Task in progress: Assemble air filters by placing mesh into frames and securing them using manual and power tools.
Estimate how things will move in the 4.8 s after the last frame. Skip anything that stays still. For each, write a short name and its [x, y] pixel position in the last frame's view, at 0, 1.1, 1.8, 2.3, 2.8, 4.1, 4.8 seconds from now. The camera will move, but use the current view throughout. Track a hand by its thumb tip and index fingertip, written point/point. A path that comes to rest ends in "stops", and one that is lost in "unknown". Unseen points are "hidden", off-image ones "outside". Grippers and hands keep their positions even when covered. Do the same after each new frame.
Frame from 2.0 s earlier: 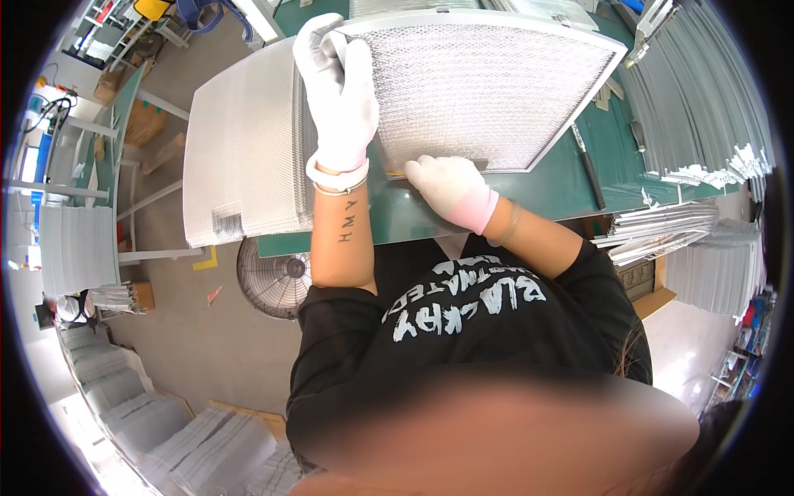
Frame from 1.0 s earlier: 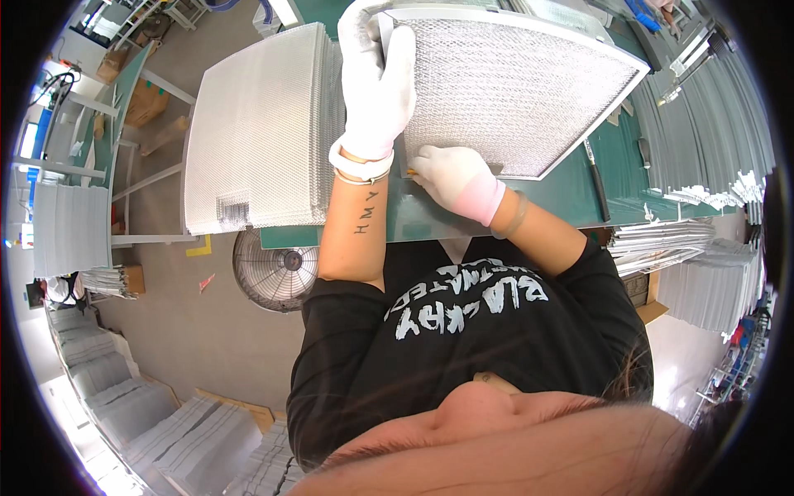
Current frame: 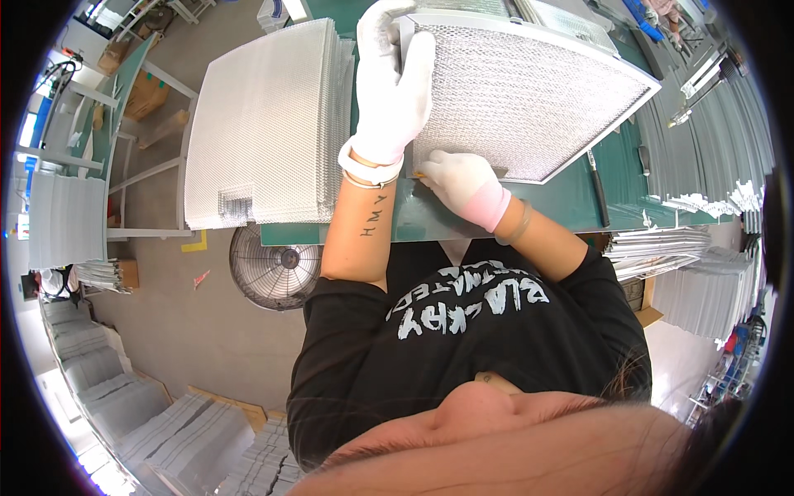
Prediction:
aluminum-framed mesh filter: [516, 97] [517, 97] [518, 98] [531, 116] [533, 106] [484, 150] [485, 154]
orange plastic scraper: [421, 176] [417, 178] [420, 180] [415, 165] [424, 157] [464, 228] [459, 229]
left hand: [424, 40]/[403, 3] [423, 41]/[402, 3] [425, 43]/[404, 6] [428, 49]/[412, 11] [440, 31]/outside [409, 86]/[400, 74] [410, 86]/[401, 75]
right hand: [427, 178]/[429, 174] [430, 181]/[429, 178] [431, 182]/[431, 179] [428, 172]/[429, 171] [433, 160]/[434, 159] [461, 221]/[460, 213] [454, 221]/[454, 214]

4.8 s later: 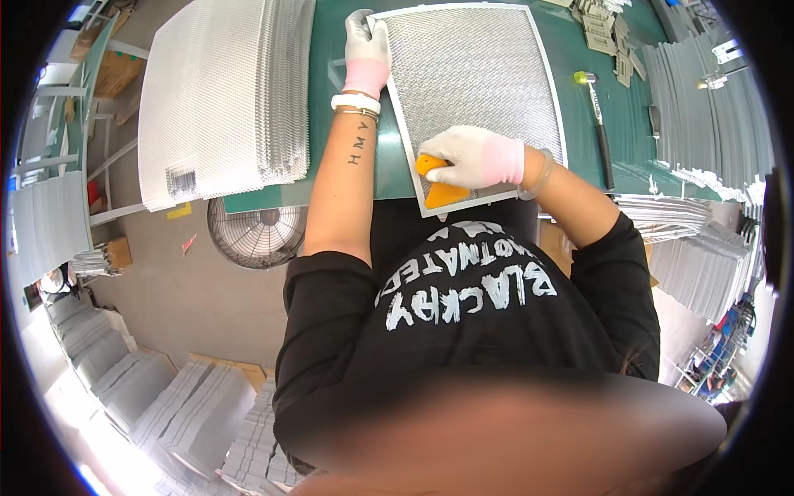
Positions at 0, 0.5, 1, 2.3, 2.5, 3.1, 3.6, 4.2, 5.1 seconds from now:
aluminum-framed mesh filter: [473, 97] [473, 99] [474, 97] [476, 93] [475, 94] [475, 94] [474, 94] [476, 94] [485, 76]
orange plastic scraper: [439, 184] [426, 187] [424, 195] [445, 178] [442, 179] [442, 179] [441, 182] [444, 179] [642, 126]
left hand: [383, 22]/[372, 11] [379, 23]/[369, 12] [378, 23]/[368, 11] [380, 21]/[370, 12] [379, 21]/[369, 13] [378, 21]/[369, 13] [376, 21]/[367, 12] [376, 22]/[368, 14] outside
right hand: [433, 174]/[434, 165] [428, 181]/[429, 170] [431, 188]/[433, 178] [442, 158]/[439, 146] [440, 164]/[437, 155] [443, 165]/[438, 154] [443, 168]/[440, 154] [449, 167]/[441, 154] [646, 141]/[651, 137]

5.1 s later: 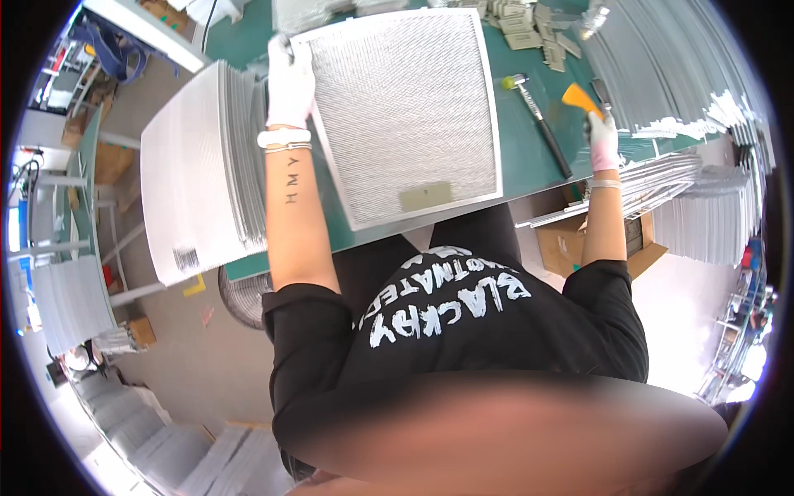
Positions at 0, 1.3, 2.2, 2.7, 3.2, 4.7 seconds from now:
aluminum-framed mesh filter: [406, 118] [363, 129] [374, 125] [376, 107] [378, 107] [356, 124]
orange plastic scraper: [581, 99] [578, 115] stops
small mallet with yellow tip: [540, 120] [628, 127] [581, 117] stops
orange power screwdriver with gray screw feeder: hidden outside outside outside [612, 15] outside
left hand: [304, 40]/[297, 34] [515, 118]/[496, 103] [535, 119]/[532, 103] [537, 89]/[524, 90] [545, 92]/[528, 82] [540, 110]/[543, 101]
right hand: [590, 112]/[595, 106] [648, 200]/[654, 156] unknown

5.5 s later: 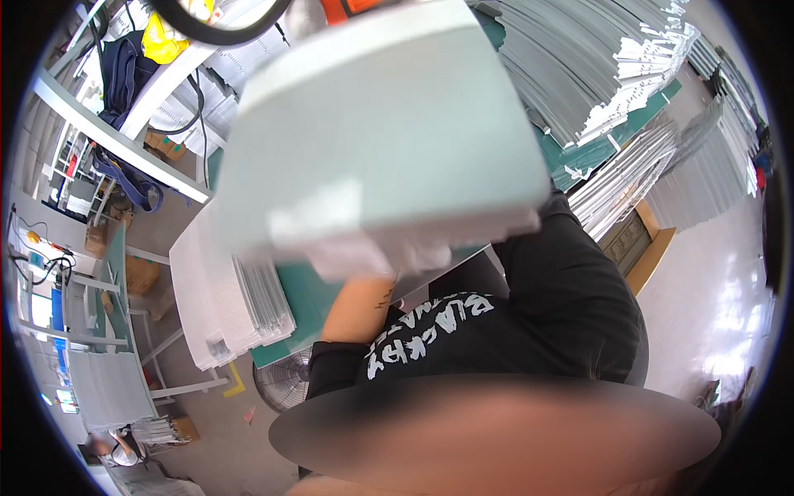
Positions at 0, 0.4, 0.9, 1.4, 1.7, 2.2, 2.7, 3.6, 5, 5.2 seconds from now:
aluminum-framed mesh filter: [339, 239] [351, 243] [394, 284] [415, 297] [418, 302] [429, 307] [438, 305] [400, 296] hidden hidden
orange power screwdriver with gray screw feeder: [378, 130] [395, 77] [361, 111] [352, 180] [343, 193] [368, 209] [373, 224] [459, 26] outside outside
fine notched mesh sheet: [208, 295] [208, 295] [208, 295] [208, 295] [208, 295] [208, 295] [208, 295] [208, 295] [209, 275] [206, 284]
left hand: [448, 179]/[438, 169] [419, 292]/[402, 289] [373, 277]/[357, 251] [408, 294]/[392, 285] [407, 300]/[395, 282] [420, 304]/[413, 286] [428, 305]/[418, 280] [387, 281]/[365, 277] [244, 302]/[225, 317] [194, 322]/[182, 317]
right hand: outside outside outside/[351, 0] [476, 107]/[403, 154] [431, 102]/[320, 90] [387, 177]/[335, 161] [404, 196]/[346, 182] outside unknown

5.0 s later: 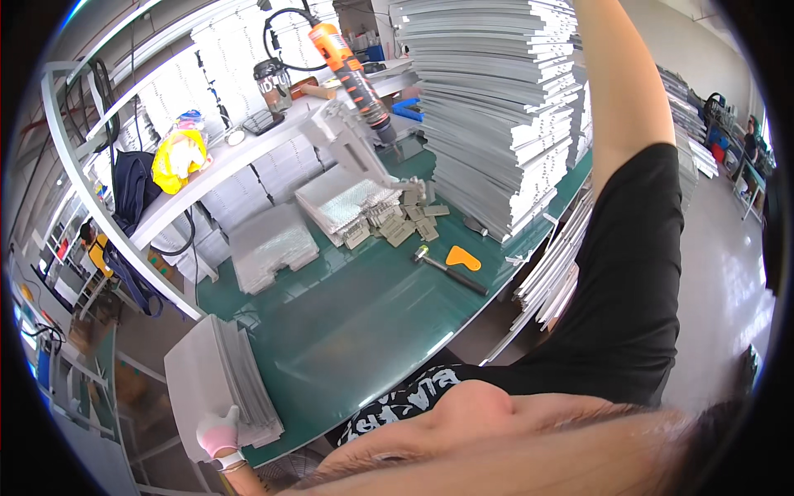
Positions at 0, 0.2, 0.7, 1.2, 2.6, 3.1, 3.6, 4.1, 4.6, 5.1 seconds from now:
fine notched mesh sheet: [202, 384] [199, 391] [325, 341] [348, 344] [345, 341] [341, 339] hidden hidden hidden hidden
notched metal mesh sheet: [272, 243] [272, 243] [272, 243] [260, 244] [338, 332] stops
shiny notched mesh sheet: [345, 197] [345, 197] [345, 197] [345, 197] [345, 197] [345, 197] [345, 197] [338, 192] [335, 189] [328, 174]
left hand: [235, 409]/[217, 422] [188, 421]/[176, 415] [372, 383]/[345, 381] [257, 275]/[238, 271] [348, 390]/[325, 378] [348, 386]/[324, 375] [349, 388]/[326, 376] [341, 383]/[322, 365] unknown
right hand: outside outside [390, 308]/[382, 291] [314, 268]/[309, 253] [403, 326]/[395, 292] [401, 324]/[392, 296] [403, 328]/[392, 309] [343, 231]/[355, 216] [341, 214]/[355, 197] [334, 188]/[364, 165]

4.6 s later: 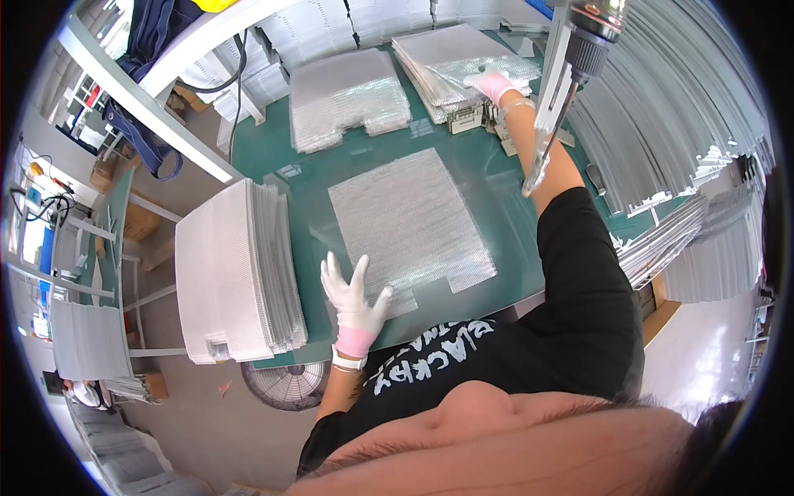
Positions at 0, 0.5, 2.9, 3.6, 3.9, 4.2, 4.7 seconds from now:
shiny notched mesh sheet: [462, 55] [462, 35] [405, 219] [410, 227] [418, 255] stops
gray plastic latch plate: hidden hidden hidden hidden hidden [527, 132] [441, 331]
right hand: [460, 87]/[479, 74] [466, 54]/[510, 46] [482, 253]/[493, 203] [482, 228]/[481, 213] [523, 139]/[516, 126] [517, 131]/[522, 127] [448, 336]/[450, 329]

